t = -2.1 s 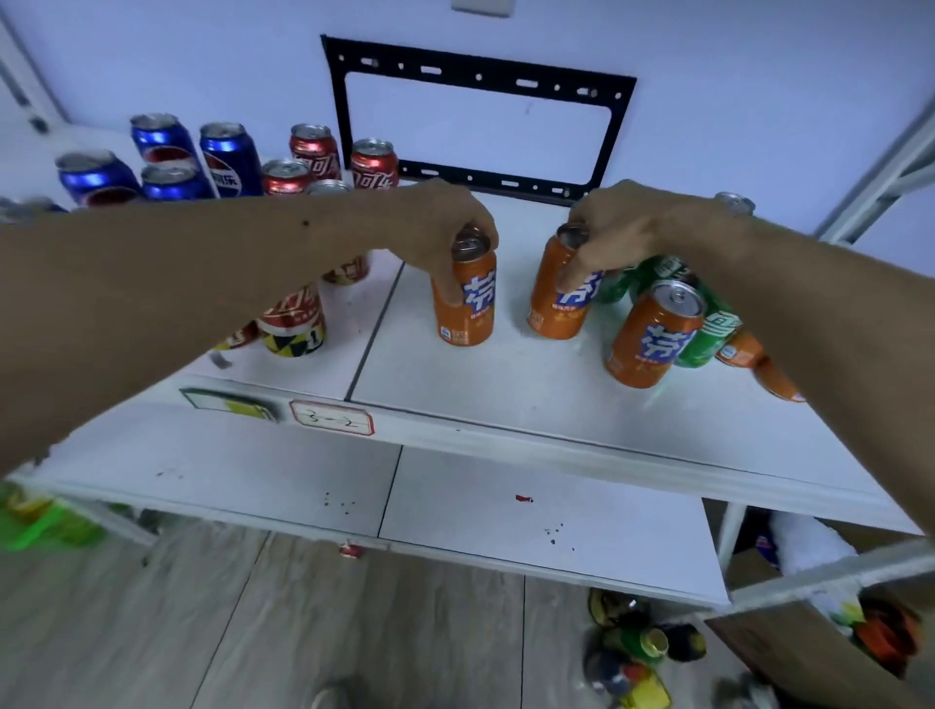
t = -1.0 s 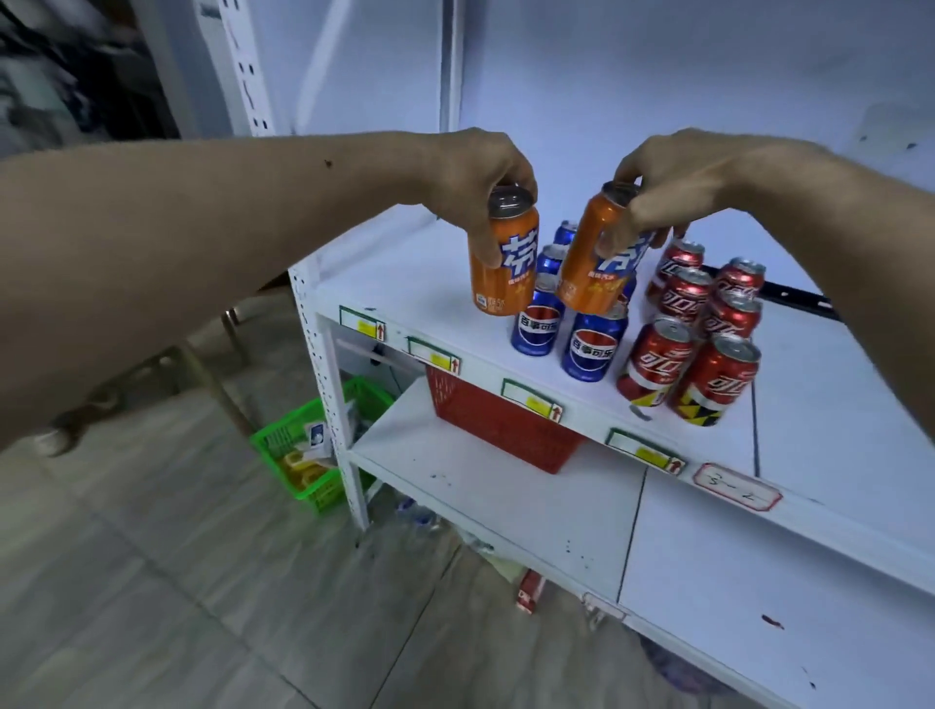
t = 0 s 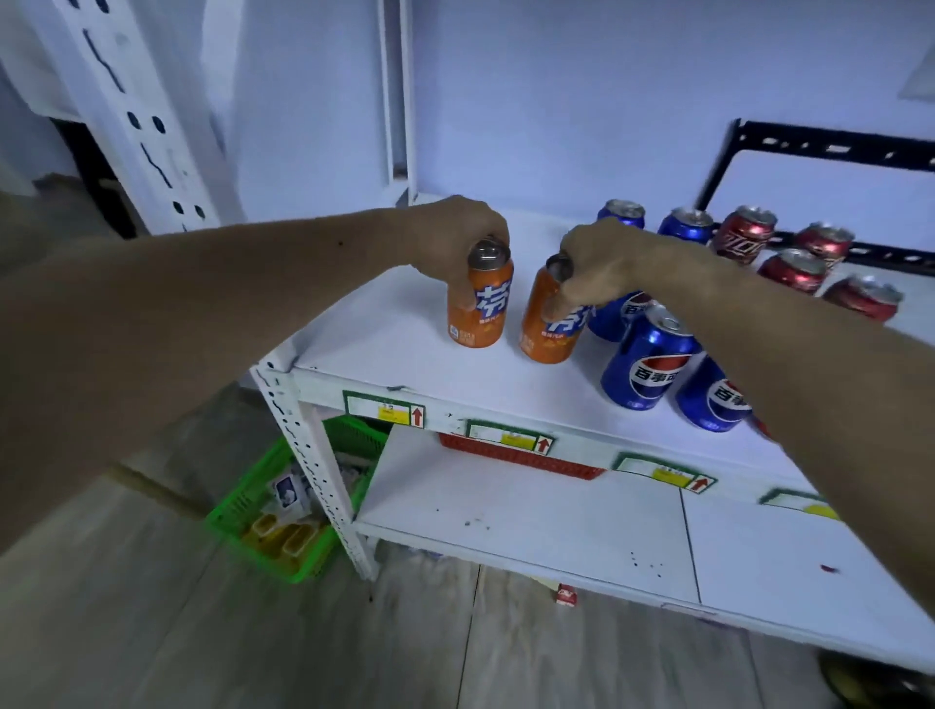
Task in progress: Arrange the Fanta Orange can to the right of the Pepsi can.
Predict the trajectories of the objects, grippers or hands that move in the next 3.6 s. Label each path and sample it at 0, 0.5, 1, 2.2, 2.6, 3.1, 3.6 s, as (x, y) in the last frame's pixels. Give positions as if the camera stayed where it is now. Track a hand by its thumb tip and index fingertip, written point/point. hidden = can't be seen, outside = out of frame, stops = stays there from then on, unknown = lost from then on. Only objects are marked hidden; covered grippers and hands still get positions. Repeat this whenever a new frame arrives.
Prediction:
orange Fanta can: (479, 297) (500, 311) stops
left hand: (489, 282)/(500, 246) (489, 315)/(526, 267) (484, 300)/(533, 244) outside outside outside outside
right hand: (540, 314)/(563, 282) (542, 323)/(566, 296) (542, 304)/(568, 245) outside outside outside outside

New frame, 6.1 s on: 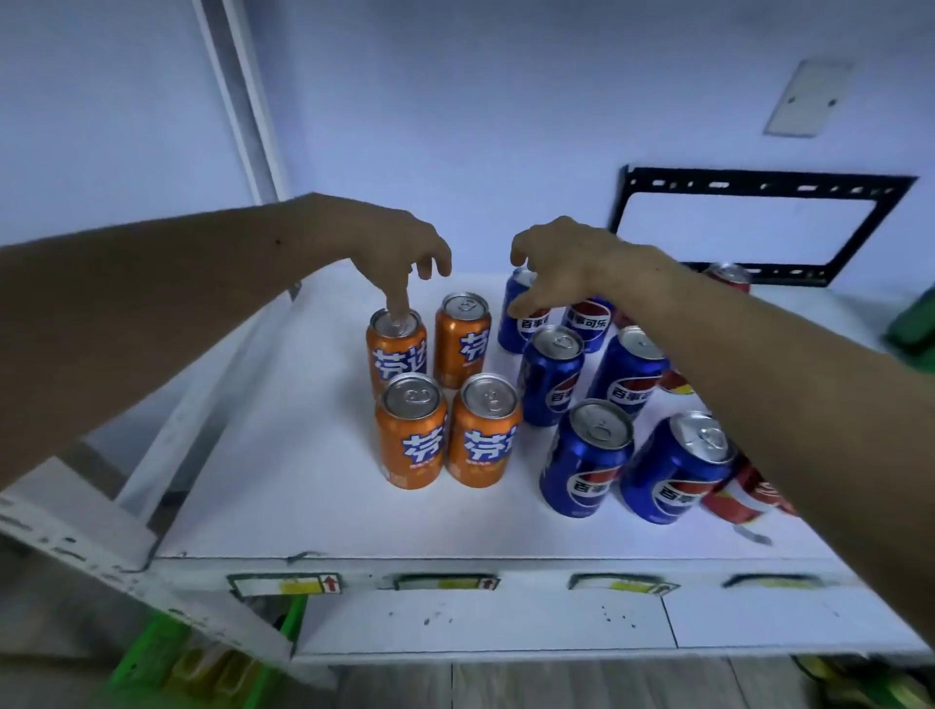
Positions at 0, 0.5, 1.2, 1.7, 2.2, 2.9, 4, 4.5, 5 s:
orange Fanta can: outside outside outside outside outside outside (375, 271) (368, 297) (366, 306)
orange Fanta can: outside outside outside outside outside outside (447, 251) (451, 286) (429, 298)
left hand: (404, 319)/(438, 277) (886, 293)/(904, 245) outside outside outside outside (376, 278)/(387, 238) unknown
right hand: (507, 314)/(517, 263) outside outside outside outside outside (436, 260)/(444, 236) (441, 301)/(470, 277) (490, 246)/(498, 210)

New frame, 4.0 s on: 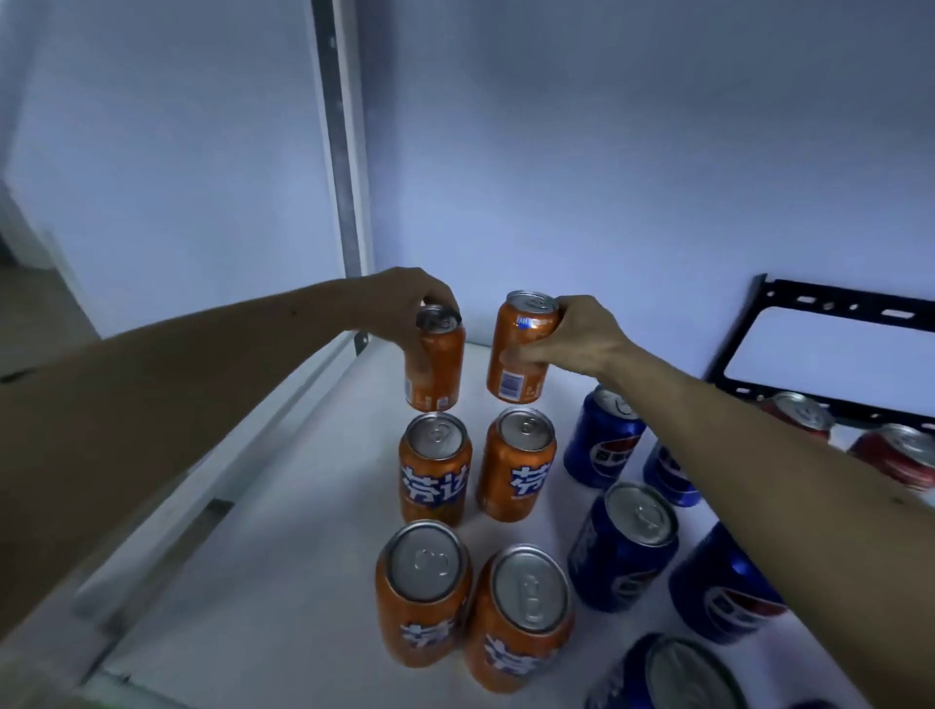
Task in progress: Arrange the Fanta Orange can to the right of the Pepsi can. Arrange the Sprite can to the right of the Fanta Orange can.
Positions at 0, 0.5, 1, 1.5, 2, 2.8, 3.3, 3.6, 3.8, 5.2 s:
orange Fanta can: (434, 358) (442, 366) (451, 374) stops
orange Fanta can: (522, 346) (519, 381) (527, 375) stops
green Sprite can: outside outside outside outside outside outside outside outside outside (171, 507)
green Sprite can: outside outside outside outside outside outside outside outside hidden (281, 490)
right hand: (504, 360)/(520, 331) (502, 403)/(543, 378) (571, 360)/(590, 315) outside outside outside outside outside unknown

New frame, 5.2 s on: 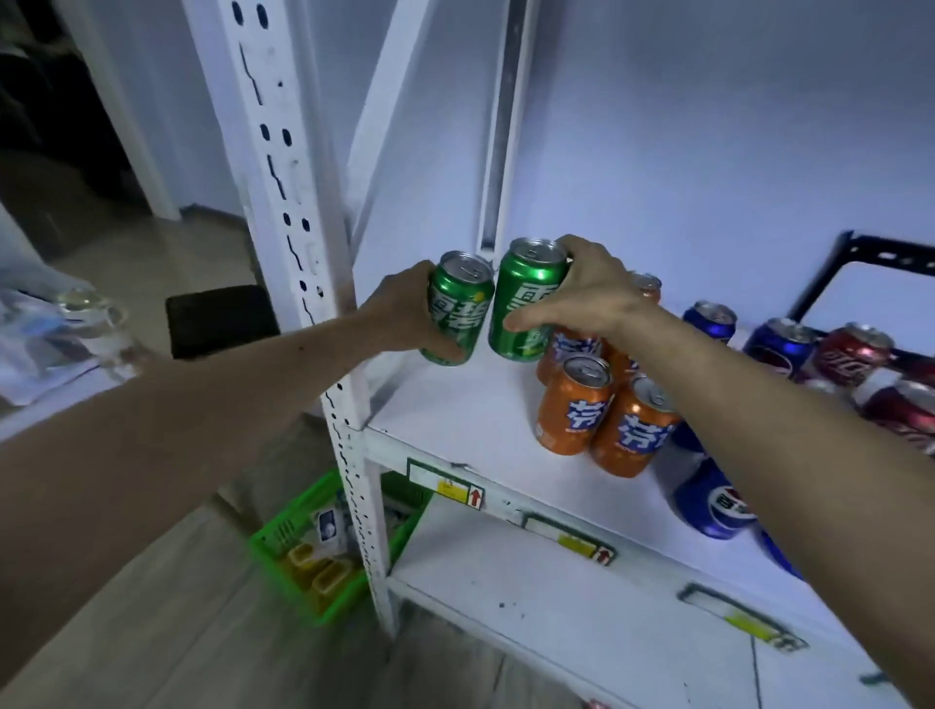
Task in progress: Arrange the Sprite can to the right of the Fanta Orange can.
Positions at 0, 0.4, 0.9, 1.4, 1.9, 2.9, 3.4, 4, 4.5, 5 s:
green Sprite can: (456, 308) (449, 363) (446, 372) (450, 382) stops
green Sprite can: (526, 300) (510, 374) (507, 395) (514, 398) stops
left hand: (468, 357)/(452, 289) (457, 406)/(437, 351) (455, 419)/(435, 356) (566, 334)/(567, 265) outside outside outside outside outside outside
right hand: (505, 319)/(533, 269) (483, 398)/(530, 350) (484, 415)/(547, 353) (654, 399)/(680, 338) outside outside outside outside outside outside

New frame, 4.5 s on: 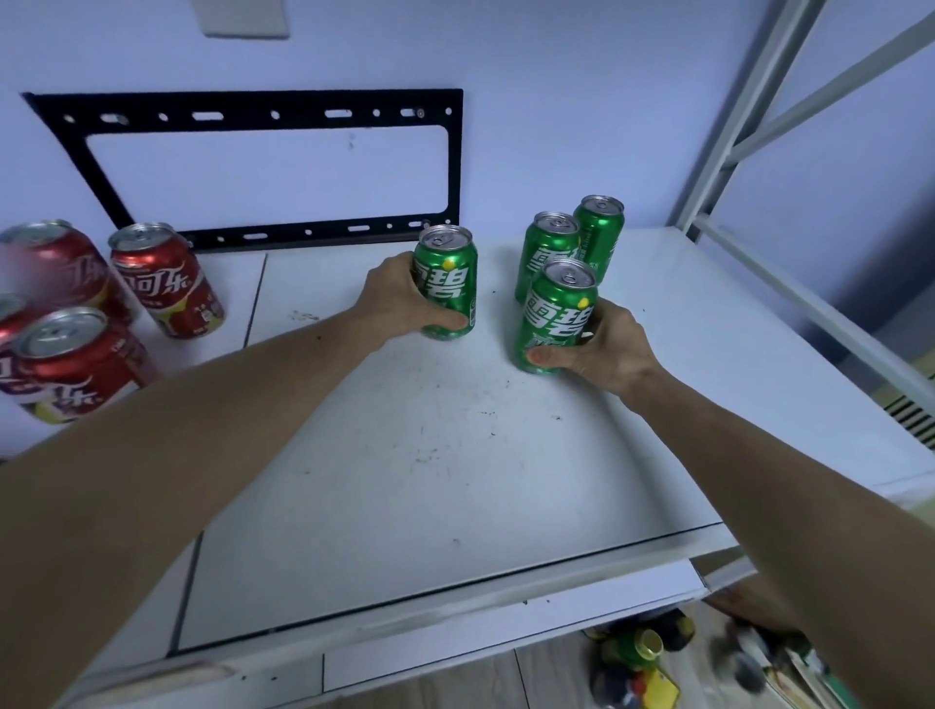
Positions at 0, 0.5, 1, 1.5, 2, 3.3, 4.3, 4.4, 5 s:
green Sprite can: (444, 282) (77, 124) hidden hidden outside hidden hidden hidden hidden
green Sprite can: (555, 316) (351, 159) hidden outside outside hidden hidden hidden hidden
left hand: (467, 325)/(444, 275) (198, 216)/(143, 123) unknown
right hand: (528, 355)/(551, 311) (311, 236)/(357, 171) unknown

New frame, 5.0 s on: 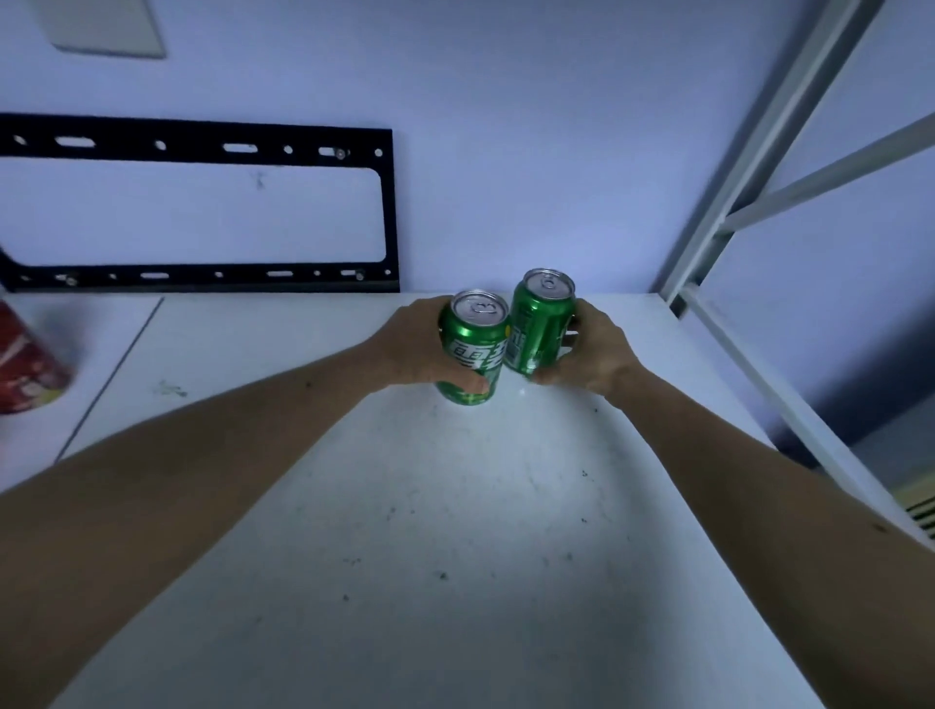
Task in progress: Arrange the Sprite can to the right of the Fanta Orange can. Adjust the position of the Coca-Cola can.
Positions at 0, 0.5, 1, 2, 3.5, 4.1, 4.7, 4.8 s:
green Sprite can: (472, 346) (457, 345) (99, 232) hidden outside outside stops
green Sprite can: (539, 322) (535, 329) (320, 165) hidden outside outside stops
left hand: (487, 391)/(490, 325) (475, 388)/(468, 324) (145, 309)/(118, 198) unknown
right hand: (527, 376)/(548, 316) (509, 369)/(532, 319) (290, 233)/(326, 157) unknown

